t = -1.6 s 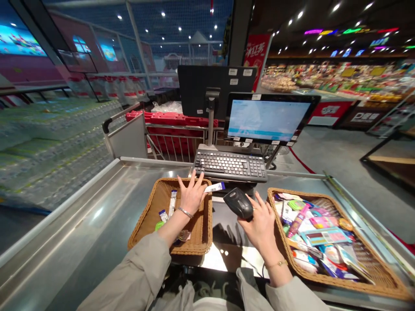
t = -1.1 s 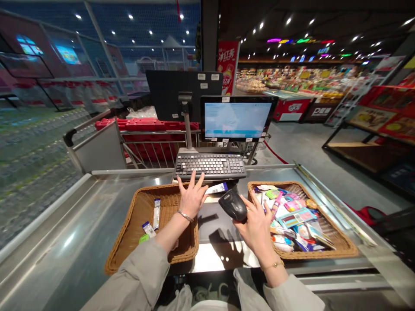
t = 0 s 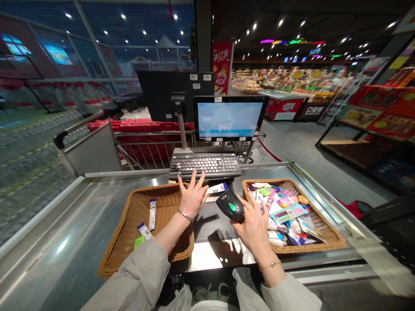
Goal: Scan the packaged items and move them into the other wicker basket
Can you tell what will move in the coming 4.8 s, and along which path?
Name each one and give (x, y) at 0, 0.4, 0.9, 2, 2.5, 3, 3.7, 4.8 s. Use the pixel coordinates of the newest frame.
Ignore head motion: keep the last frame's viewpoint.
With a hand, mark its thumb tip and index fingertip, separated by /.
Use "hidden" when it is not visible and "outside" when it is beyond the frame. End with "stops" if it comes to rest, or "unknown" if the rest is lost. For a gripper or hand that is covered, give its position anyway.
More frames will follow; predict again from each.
black handheld barcode scanner: (230, 206) (233, 205) (267, 200) (313, 203) (266, 193) (214, 203) (181, 222) (185, 215)
white and purple stick packet: (216, 188) (219, 187) (241, 186) (278, 204) stops
left hand: (208, 193)/(209, 189) (212, 192)/(212, 187) (234, 189)/(234, 185) (272, 197)/(283, 192) (234, 196)/(237, 186) (174, 211)/(176, 200) (147, 239)/(154, 226) (157, 219)/(153, 215)
right hand: (236, 217)/(233, 208) (239, 216)/(236, 206) (264, 209)/(268, 203) (308, 209)/(313, 206) (264, 203)/(266, 198) (216, 212)/(217, 208) (186, 229)/(185, 222) (190, 222)/(189, 218)

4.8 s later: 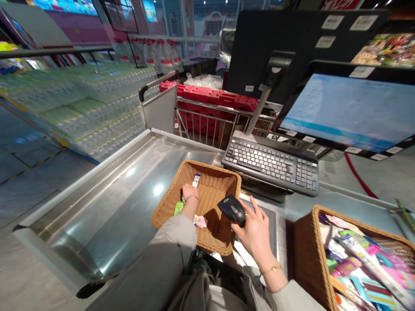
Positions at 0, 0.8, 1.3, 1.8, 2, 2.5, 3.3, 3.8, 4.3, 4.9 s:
black handheld barcode scanner: (232, 210) (240, 210) (248, 211) (262, 216) (269, 219) (277, 224) (278, 226) (277, 226) (281, 228) (332, 253)
white and purple stick packet: (195, 181) (204, 183) (223, 186) (244, 188) (252, 189) (260, 191) (260, 191) (258, 191) (262, 191) (303, 206)
left hand: (197, 191)/(194, 186) (198, 190)/(195, 189) (210, 191)/(213, 186) (231, 192)/(233, 188) (238, 194)/(241, 189) (247, 196)/(248, 192) (247, 197)/(249, 193) (245, 197)/(248, 193) (248, 198)/(251, 193) (289, 211)/(291, 205)
right hand: (237, 221)/(236, 215) (245, 222)/(242, 215) (253, 223)/(249, 210) (265, 228)/(266, 222) (272, 232)/(273, 225) (280, 239)/(282, 230) (281, 241)/(281, 230) (280, 242)/(279, 231) (285, 244)/(286, 232) (328, 267)/(338, 257)

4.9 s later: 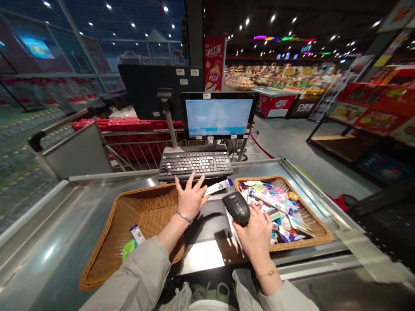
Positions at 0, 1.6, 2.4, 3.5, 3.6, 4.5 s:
black handheld barcode scanner: (237, 207) (306, 211) (215, 211) (186, 222) (186, 222) (193, 221)
white and purple stick packet: (220, 186) (275, 211) (278, 214) stops
left hand: (209, 194)/(209, 189) (264, 207)/(265, 200) (152, 226)/(154, 216) (137, 258)/(136, 239) (138, 263)/(137, 241) (130, 246)/(133, 241)
right hand: (237, 218)/(240, 208) (300, 217)/(305, 217) (215, 221)/(218, 214) (187, 233)/(190, 224) (187, 233)/(190, 224) (195, 232)/(196, 223)

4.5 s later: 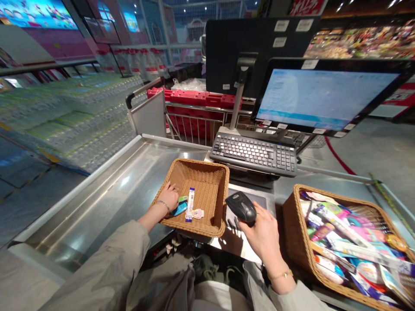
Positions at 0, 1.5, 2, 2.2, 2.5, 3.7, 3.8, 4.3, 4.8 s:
black handheld barcode scanner: (241, 207) (262, 209) (266, 209) (266, 208) (266, 209) (267, 213) (267, 213) (289, 216) (338, 226)
small lime green package: hidden (238, 184) (242, 183) (242, 183) (242, 183) (242, 184) (242, 184) (258, 186) (286, 193)
left hand: (178, 201)/(180, 199) (227, 190)/(234, 183) (232, 188)/(237, 182) (232, 188)/(239, 182) (232, 187)/(239, 181) (232, 189)/(239, 182) (233, 189)/(239, 183) (252, 191)/(258, 184) (284, 198)/(292, 192)
right hand: (243, 219)/(244, 211) (265, 226)/(265, 211) (269, 225)/(267, 213) (270, 225)/(268, 212) (270, 225)/(269, 211) (271, 229)/(269, 215) (273, 229)/(271, 214) (289, 230)/(293, 217) (331, 238)/(338, 231)

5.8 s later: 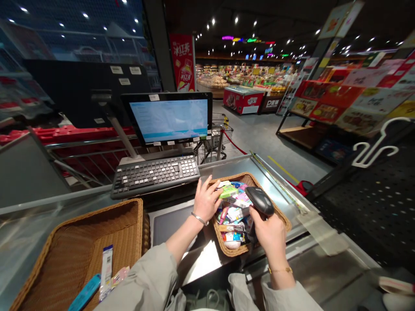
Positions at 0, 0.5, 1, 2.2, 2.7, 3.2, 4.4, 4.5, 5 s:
black handheld barcode scanner: (260, 200) (256, 201) (215, 205) (126, 251) (130, 246) (140, 241) (140, 237) (142, 236) (154, 228)
white and purple stick packet: (106, 271) (106, 271) (106, 271) (106, 271) (106, 271) (115, 267) (106, 246) (105, 244) (116, 222)
small lime green package: (228, 191) (239, 184) stops
left hand: (223, 198)/(225, 191) (222, 200)/(222, 191) (183, 217)/(183, 204) (88, 285)/(89, 268) (111, 284)/(107, 262) (117, 274)/(113, 266) (105, 256)/(101, 252) (102, 255)/(102, 246) (110, 235)/(110, 224)
right hand: (251, 207)/(258, 211) (248, 207)/(254, 213) (209, 215)/(215, 217) (125, 264)/(128, 256) (131, 259)/(133, 251) (142, 251)/(144, 246) (142, 248)/(143, 241) (143, 248)/(145, 238) (154, 241)/(157, 228)

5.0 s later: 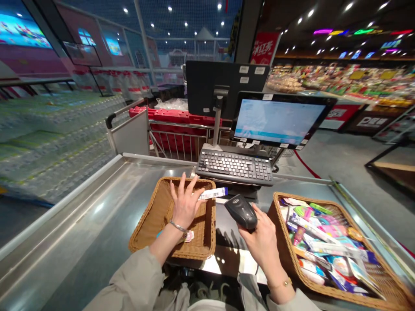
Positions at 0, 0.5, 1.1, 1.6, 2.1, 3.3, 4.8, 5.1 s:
black handheld barcode scanner: (241, 212) (254, 217) (260, 218) (260, 219) (261, 219) (334, 231) (375, 246) (338, 226)
white and purple stick packet: (213, 193) (231, 191) (239, 192) (239, 193) (242, 193) (294, 202) (336, 217) (336, 217)
left hand: (204, 200)/(203, 191) (218, 196)/(218, 187) (226, 196)/(227, 188) (226, 196)/(228, 188) (230, 196)/(231, 189) (274, 203)/(275, 195) (319, 211)/(308, 195) (285, 205)/(279, 190)
right hand: (242, 223)/(243, 213) (257, 230)/(257, 218) (262, 233)/(261, 224) (261, 234)/(260, 225) (263, 235)/(262, 227) (325, 239)/(330, 235) (361, 245)/(362, 254) (326, 228)/(325, 233)

